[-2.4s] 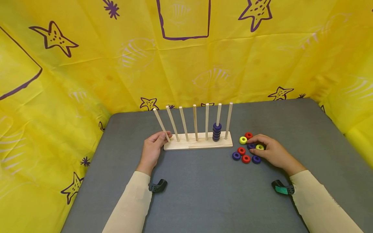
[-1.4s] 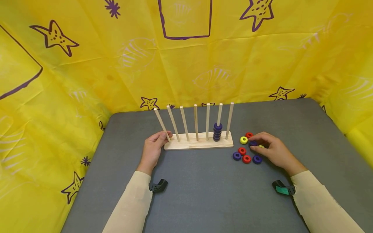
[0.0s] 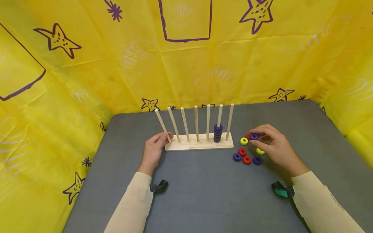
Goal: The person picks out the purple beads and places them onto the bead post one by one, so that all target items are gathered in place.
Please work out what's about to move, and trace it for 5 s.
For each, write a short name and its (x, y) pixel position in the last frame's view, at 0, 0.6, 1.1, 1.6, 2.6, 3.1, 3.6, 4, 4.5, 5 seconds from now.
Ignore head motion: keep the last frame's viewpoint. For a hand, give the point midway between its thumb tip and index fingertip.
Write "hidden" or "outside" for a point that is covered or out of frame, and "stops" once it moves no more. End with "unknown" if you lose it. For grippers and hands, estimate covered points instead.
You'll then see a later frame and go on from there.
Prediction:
purple bead: (254, 137) (250, 132) (249, 129) (246, 123) (234, 111) (228, 107) (223, 105) stops
right hand: (250, 139) (246, 135) (246, 131) (242, 126) (230, 114) (224, 109) (220, 107) (218, 106) stops

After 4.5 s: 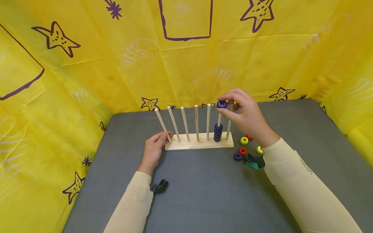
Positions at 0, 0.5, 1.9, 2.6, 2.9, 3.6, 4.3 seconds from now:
purple bead: (221, 104) (221, 105) (219, 123) stops
right hand: (217, 105) (217, 106) (222, 107) (239, 101) (242, 105) (244, 122) (237, 140)

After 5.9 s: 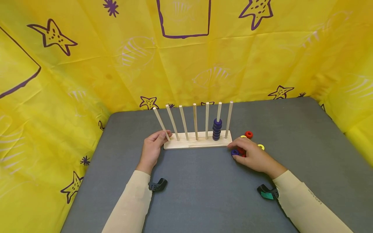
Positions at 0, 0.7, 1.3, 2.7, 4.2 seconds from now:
purple bead: (235, 153) (234, 151) (234, 149) (238, 137) (227, 111)
right hand: (229, 154) (229, 154) (230, 151) (234, 140) (223, 112)

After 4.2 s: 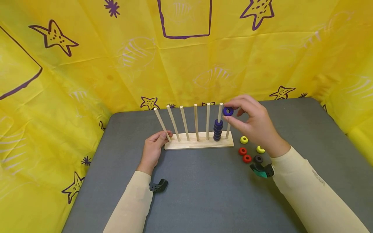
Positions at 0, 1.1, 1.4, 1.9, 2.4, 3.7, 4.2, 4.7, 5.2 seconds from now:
purple bead: (228, 111) (222, 104) (222, 104) (221, 106) (219, 119) stops
right hand: (224, 113) (218, 106) (218, 104) (217, 107) (216, 108) (233, 105) (245, 106) (251, 122) (262, 132)

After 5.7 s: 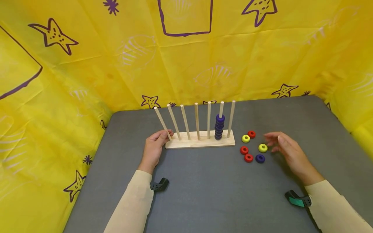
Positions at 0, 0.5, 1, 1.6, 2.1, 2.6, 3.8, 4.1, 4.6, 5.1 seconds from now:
purple bead: (260, 158) (260, 158) (260, 158) (260, 154) (261, 153) (261, 151) (262, 149) (262, 146) (260, 143) (257, 137)
yellow bead: (263, 148) (258, 145) (256, 142) stops
right hand: (271, 138) (264, 147) (258, 154) (258, 156) (259, 155) (260, 153) (259, 151) (258, 149) (256, 146) (253, 140)

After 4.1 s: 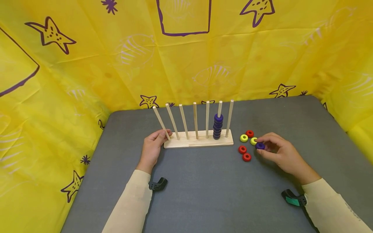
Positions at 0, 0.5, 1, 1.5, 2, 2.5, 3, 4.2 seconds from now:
purple bead: (260, 146) (258, 142) (255, 136) (252, 126) (247, 118) (238, 111) (225, 103) (221, 103)
right hand: (256, 148) (254, 145) (251, 139) (249, 129) (244, 122) (235, 114) (222, 106) (216, 104)

